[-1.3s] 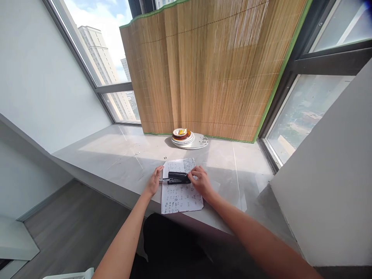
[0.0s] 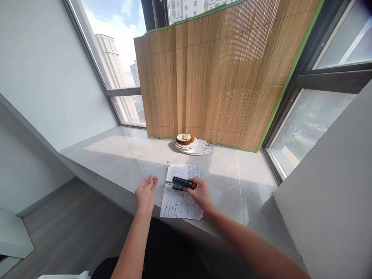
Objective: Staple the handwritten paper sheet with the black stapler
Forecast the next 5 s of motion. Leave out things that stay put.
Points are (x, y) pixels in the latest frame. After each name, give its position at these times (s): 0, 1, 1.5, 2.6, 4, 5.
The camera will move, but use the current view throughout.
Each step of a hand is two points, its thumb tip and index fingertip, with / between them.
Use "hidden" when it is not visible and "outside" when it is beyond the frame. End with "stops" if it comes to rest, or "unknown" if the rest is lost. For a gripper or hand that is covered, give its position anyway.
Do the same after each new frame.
black stapler with orange button: (183, 184) (186, 186) (186, 186) (184, 185) (199, 176) (209, 174)
left hand: (152, 179)/(153, 177) (160, 170)/(163, 167) (163, 168)/(167, 168) (173, 184)/(176, 183) (182, 185)/(182, 179) (194, 189)/(198, 179)
right hand: (185, 186)/(185, 183) (208, 162)/(207, 164) (210, 158)/(213, 161) (186, 188)/(185, 184) (199, 177)/(199, 173) (211, 171)/(203, 166)

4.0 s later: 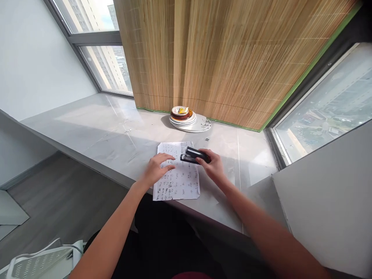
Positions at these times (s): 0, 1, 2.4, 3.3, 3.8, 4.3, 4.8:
black stapler with orange button: (195, 156) (202, 152) (195, 150) (193, 148) (193, 149) (193, 150) (197, 149)
left hand: (176, 166)/(177, 160) (189, 170)/(194, 160) (186, 154)/(192, 155) (187, 161)/(194, 160) (187, 161)/(195, 161) (187, 162)/(195, 162) (184, 159)/(189, 162)
right hand: (196, 158)/(197, 153) (209, 152)/(201, 146) (206, 152)/(198, 146) (206, 153)/(197, 145) (207, 155)/(194, 150) (207, 158)/(192, 151) (205, 156)/(200, 147)

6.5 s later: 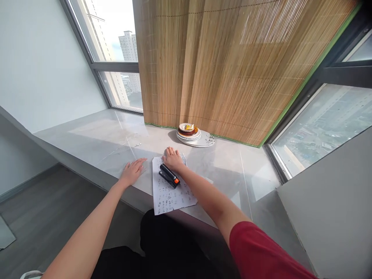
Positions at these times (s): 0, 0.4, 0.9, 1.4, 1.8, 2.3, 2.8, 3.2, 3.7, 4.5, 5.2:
black stapler with orange button: (169, 176) (169, 176) (169, 176) (191, 178) (193, 178) (189, 173) (193, 172) (194, 176) stops
handwritten paper sheet: (173, 187) (164, 184) (188, 184) stops
small strip of staples: (163, 149) (163, 149) (163, 149) (163, 149) (163, 149) (163, 149) (163, 149) (163, 149) (163, 149) (163, 149) (165, 161)
left hand: (142, 166)/(146, 160) (140, 165)/(144, 160) (159, 171)/(168, 166) (169, 173)/(174, 168) (167, 167)/(171, 165) (154, 163)/(160, 162) (157, 172)/(158, 166) (180, 176)/(178, 176) (169, 174)/(170, 172) (158, 153)/(163, 148) (160, 163)/(166, 159)
right hand: (164, 157)/(167, 150) (160, 155)/(163, 147) (183, 152)/(182, 148) (192, 180)/(189, 173) (199, 168)/(196, 175) (190, 176)/(184, 173) (190, 174)/(189, 170) (181, 190)/(181, 182) (200, 169)/(201, 172) (209, 155)/(206, 154) (198, 170)/(196, 169)

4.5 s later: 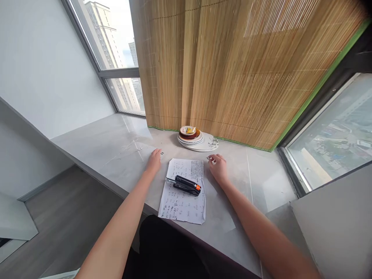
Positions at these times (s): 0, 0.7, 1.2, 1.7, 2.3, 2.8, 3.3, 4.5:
black stapler with orange button: (187, 185) (187, 185) (184, 186) (187, 184) (189, 183) (194, 178) (194, 183) (220, 171)
small strip of staples: (162, 153) (163, 167) hidden hidden hidden hidden hidden hidden
left hand: (158, 158)/(162, 152) (159, 168)/(165, 164) (163, 170)/(170, 167) (169, 174)/(172, 170) (175, 180)/(176, 180) (172, 177)/(175, 176) (174, 185)/(172, 178) (190, 176)/(193, 176)
right hand: (211, 160)/(207, 159) (196, 178)/(194, 177) (187, 187)/(187, 183) (188, 186)/(188, 182) (189, 185)/(188, 181) (191, 179)/(191, 172) (188, 186)/(188, 178) (221, 171)/(223, 166)

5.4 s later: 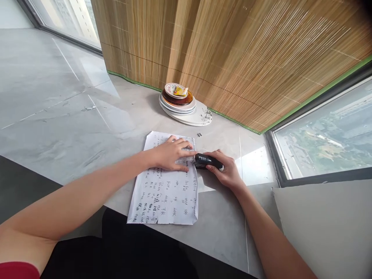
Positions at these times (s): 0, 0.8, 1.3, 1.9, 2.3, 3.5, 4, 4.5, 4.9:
black stapler with orange button: (208, 162) (194, 163) (192, 163) (196, 160) (201, 159) (210, 154) (211, 153) (210, 153) (207, 155)
left hand: (188, 171)/(196, 158) (191, 174)/(199, 149) unknown
right hand: (206, 164)/(203, 156) (197, 166)/(186, 155) (197, 166)/(184, 157) (200, 165)/(188, 154) (204, 162)/(194, 152) (211, 154)/(210, 147) (211, 153)/(210, 147) (211, 153)/(209, 148) (207, 157)/(206, 148)

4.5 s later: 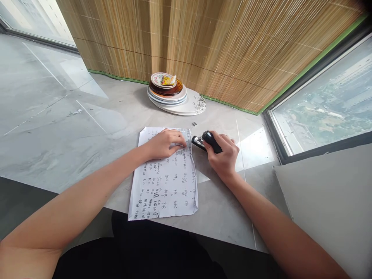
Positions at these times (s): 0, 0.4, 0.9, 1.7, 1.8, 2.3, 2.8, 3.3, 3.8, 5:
black stapler with orange button: (207, 142) (204, 144) (165, 180) (171, 179) stops
handwritten paper sheet: (164, 174) (164, 174) (164, 174) (164, 174) (164, 174) (164, 174) (164, 174) (164, 174) (164, 174) (135, 171)
left hand: (181, 146)/(186, 149) (166, 128)/(163, 131) (159, 131)/(152, 133) (160, 128)/(156, 130) (159, 128)/(154, 129) (155, 129)/(151, 130) (155, 129)/(151, 130) (156, 130)/(152, 131) (155, 128)/(151, 129) (76, 82)/(92, 109)
right hand: (208, 141)/(205, 136) (204, 145)/(201, 137) (164, 186)/(158, 170) (182, 138)/(179, 142) (180, 142)/(177, 146) (181, 138)/(175, 140) (180, 141)/(172, 142) (180, 142)/(173, 142) (181, 139)/(172, 134) (133, 129)/(140, 117)

